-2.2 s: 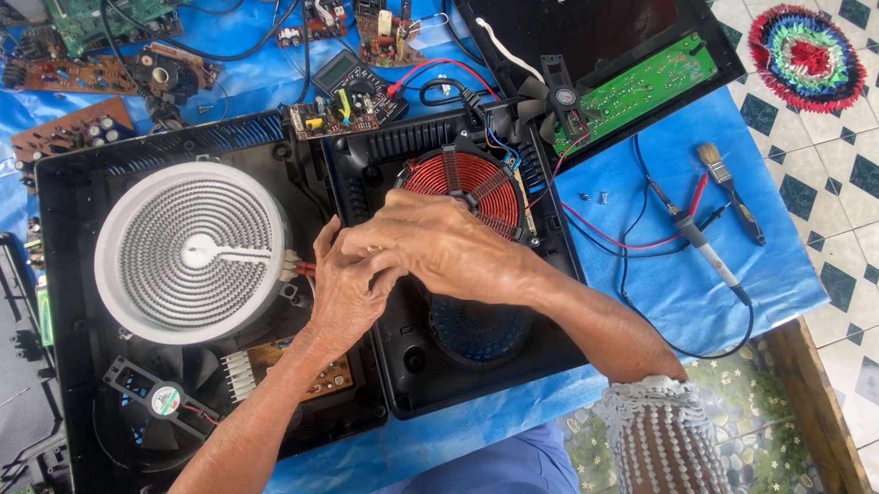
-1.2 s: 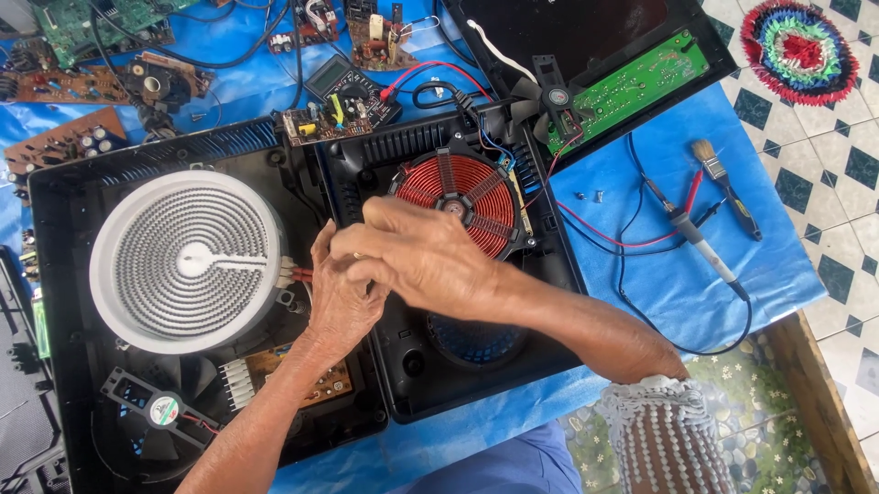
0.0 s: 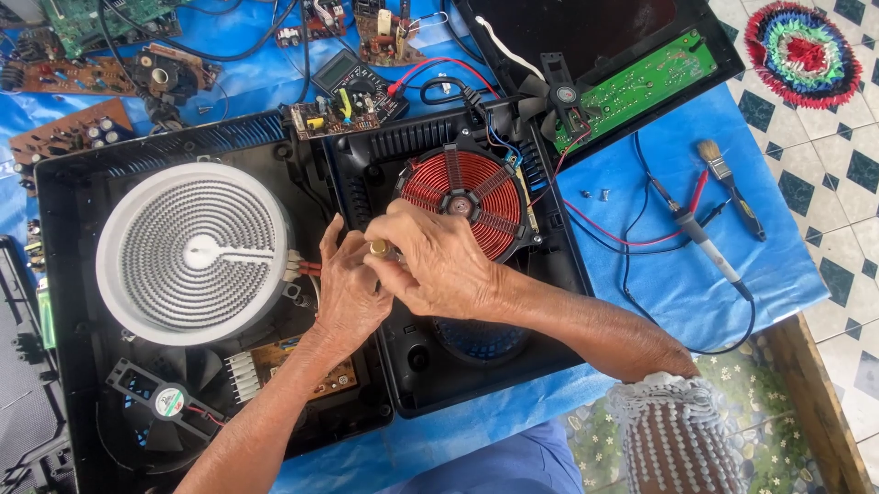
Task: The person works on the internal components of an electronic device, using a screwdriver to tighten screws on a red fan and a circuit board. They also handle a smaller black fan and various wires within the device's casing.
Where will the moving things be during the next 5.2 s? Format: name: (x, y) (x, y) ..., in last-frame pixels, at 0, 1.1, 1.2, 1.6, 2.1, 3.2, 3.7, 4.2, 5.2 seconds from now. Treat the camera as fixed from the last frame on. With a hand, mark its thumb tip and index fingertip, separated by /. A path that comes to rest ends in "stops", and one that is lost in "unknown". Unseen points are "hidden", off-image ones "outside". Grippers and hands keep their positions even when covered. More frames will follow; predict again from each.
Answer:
clear screwdriver with brass cap: (378, 248) (385, 245) (397, 244) (398, 245) (400, 246) (397, 229) (394, 257) (405, 238) (393, 248)
right hand: (369, 255)/(359, 228) (383, 256)/(381, 244) (383, 248)/(386, 232) (387, 250)/(379, 253) (380, 257)/(373, 242) (385, 240)/(390, 227) (391, 264)/(386, 259) (394, 250)/(383, 234) (387, 265)/(388, 255)

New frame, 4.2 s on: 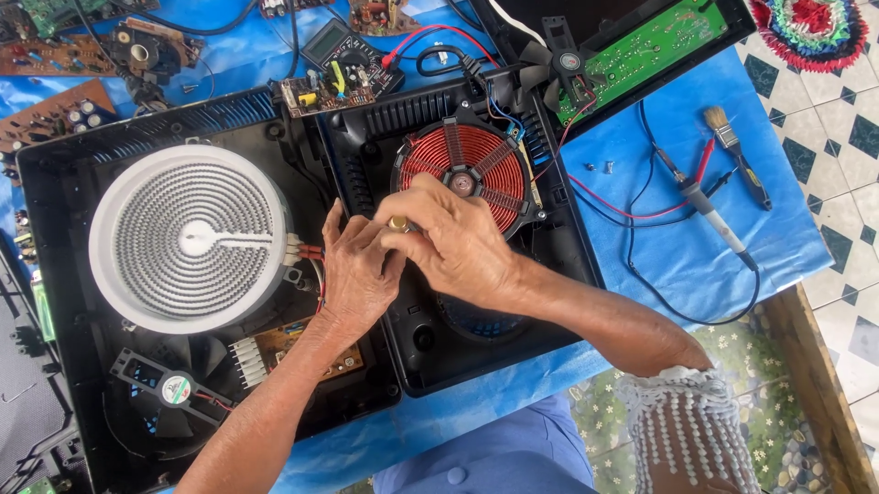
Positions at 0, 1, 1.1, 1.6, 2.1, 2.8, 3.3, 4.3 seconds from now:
clear screwdriver with brass cap: (397, 224) (385, 235) (371, 242) (384, 236) (398, 211) (439, 217) (539, 268) (562, 273)
left hand: (400, 240)/(397, 243) (411, 244)/(404, 245) (414, 235)/(401, 234) (412, 241)/(400, 241) (409, 236)/(394, 235) (387, 232)/(387, 235) (381, 247)/(380, 237) (397, 326)/(401, 314)
right hand: (385, 237)/(373, 220) (379, 253)/(379, 242) (365, 255)/(371, 248) (383, 250)/(372, 234) (380, 205)/(391, 191) (464, 204)/(478, 181) (557, 260)/(572, 245) (601, 263)/(603, 254)

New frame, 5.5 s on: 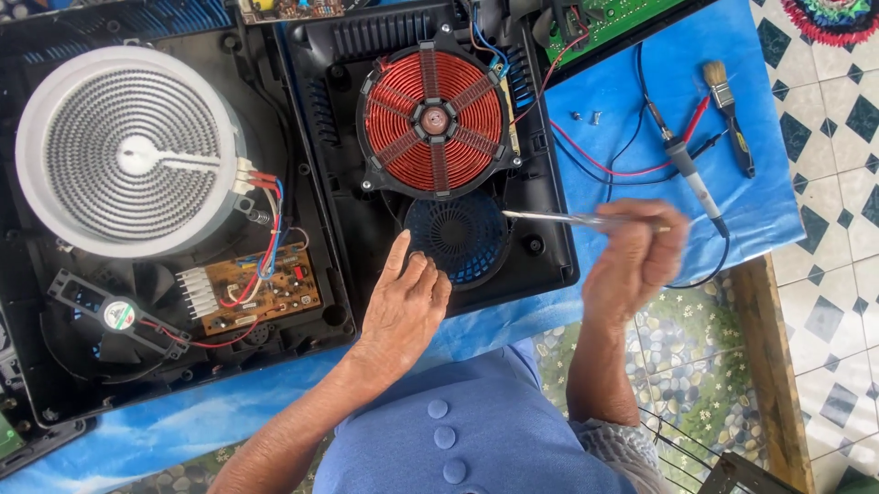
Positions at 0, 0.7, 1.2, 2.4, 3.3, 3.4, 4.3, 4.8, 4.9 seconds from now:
clear screwdriver with brass cap: (588, 220) (604, 115) (615, 42) (571, 277) (547, 267) (533, 254) (560, 238) stops
small black fan with bracket: (560, 14) outside outside (448, 280) (453, 277) (456, 280) (475, 260) (469, 240) (471, 237)
left hand: (428, 282)/(440, 269) (442, 295)/(446, 289) (449, 296)/(448, 286) (419, 292)/(411, 244) (427, 307)/(414, 253) (431, 306)/(419, 253) (468, 312)/(462, 239) (438, 279)/(446, 249) (447, 294)/(440, 236)
right hand: (667, 221)/(662, 203) (584, 10)/(580, 50) (574, 60)/(580, 63) (530, 268)/(531, 247) (516, 248)/(519, 212) (514, 248)/(500, 198) (526, 218)/(523, 219) (525, 219)/(522, 205) (527, 217)/(524, 205)

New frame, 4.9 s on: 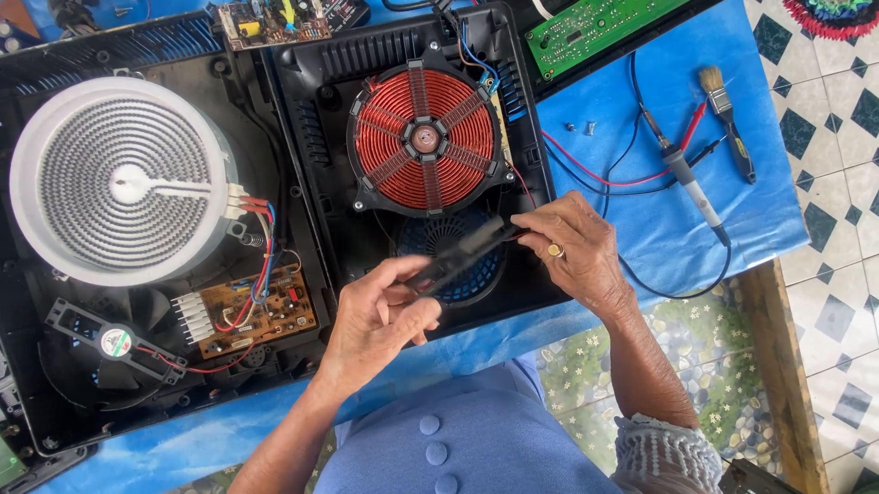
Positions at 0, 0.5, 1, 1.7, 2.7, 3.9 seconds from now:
clear screwdriver with brass cap: (558, 251) (543, 255) (538, 255) (533, 261) (539, 250) (546, 231)
left hand: (441, 313)/(433, 254) (421, 286)/(433, 270) (408, 281)/(431, 286) (410, 294)/(404, 252) (427, 287)/(412, 258) (417, 274)/(414, 247)
right hand: (521, 231)/(517, 219) (501, 249)/(497, 223) (500, 247)/(497, 231) (496, 241)/(496, 236) (507, 226)/(512, 215) (517, 223)/(508, 219)

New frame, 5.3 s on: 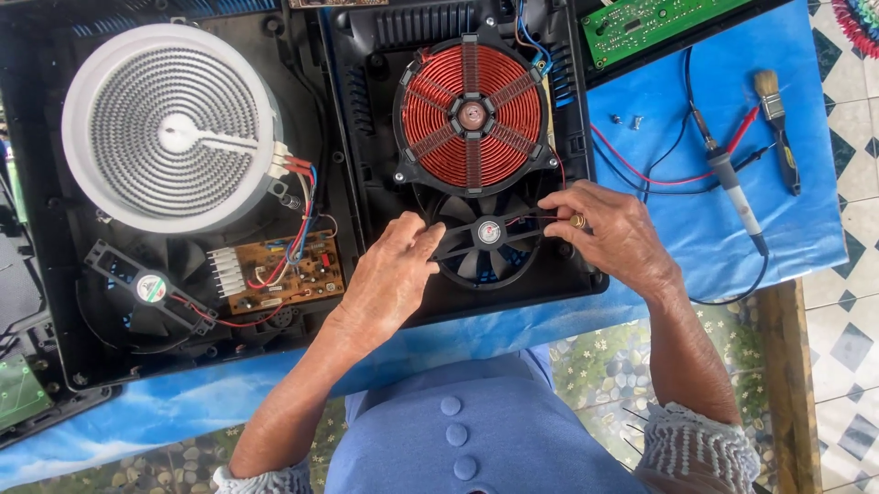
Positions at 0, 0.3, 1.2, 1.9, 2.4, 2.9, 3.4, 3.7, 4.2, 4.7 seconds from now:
clear screwdriver with brass cap: (580, 221) (582, 221) (579, 222) (578, 221) (580, 225) (573, 226) (579, 227) (603, 216) (586, 222) (594, 223)
left hand: (438, 246)/(441, 229) (440, 254)/(440, 226) (431, 240)/(441, 216) (424, 244)/(441, 218) (427, 242)/(449, 223) (492, 271)/(491, 225) (496, 274)/(493, 221) (492, 278)/(490, 226) (505, 288)/(498, 224) (513, 324)/(515, 224)
right hand: (544, 229)/(544, 206) (544, 227)/(543, 202) (542, 221)/(541, 200) (543, 221)/(542, 195) (547, 218)/(539, 197) (546, 220)/(544, 198) (547, 218)/(544, 201) (568, 195)/(560, 179) (558, 207)/(555, 203) (557, 215)/(557, 203)

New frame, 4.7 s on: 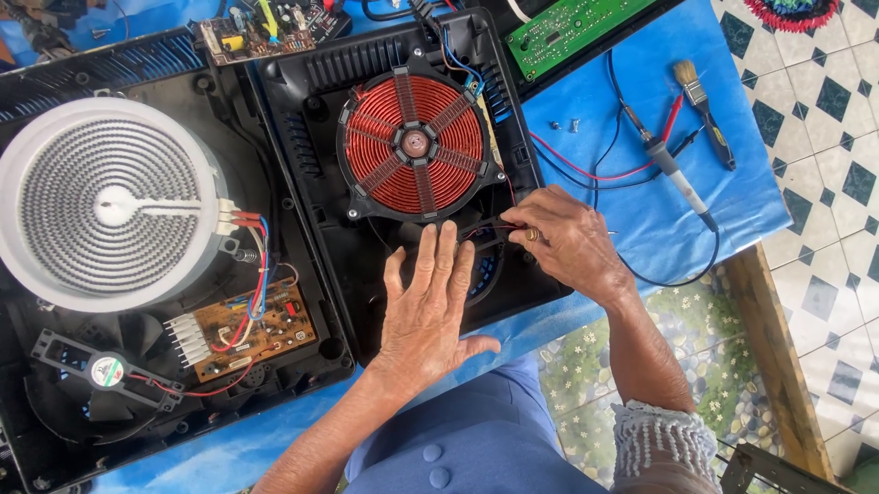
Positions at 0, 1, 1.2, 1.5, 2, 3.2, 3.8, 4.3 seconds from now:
clear screwdriver with brass cap: (541, 235) (538, 233) (537, 235) (555, 242) (523, 246) (590, 125) (597, 137) (580, 117)
left hand: (485, 343)/(468, 247) (457, 326)/(469, 248) (447, 326)/(451, 265) (442, 313)/(451, 264) (450, 318)/(438, 263) (452, 320)/(448, 293) (439, 323)/(436, 313) (434, 325)/(429, 321)
right hand: (506, 232)/(504, 221) (505, 227)/(511, 230) (508, 225)/(511, 228) (522, 234)/(522, 220) (460, 254)/(460, 238) (580, 122)/(575, 121) (569, 137)/(561, 124) (565, 123)/(568, 122)

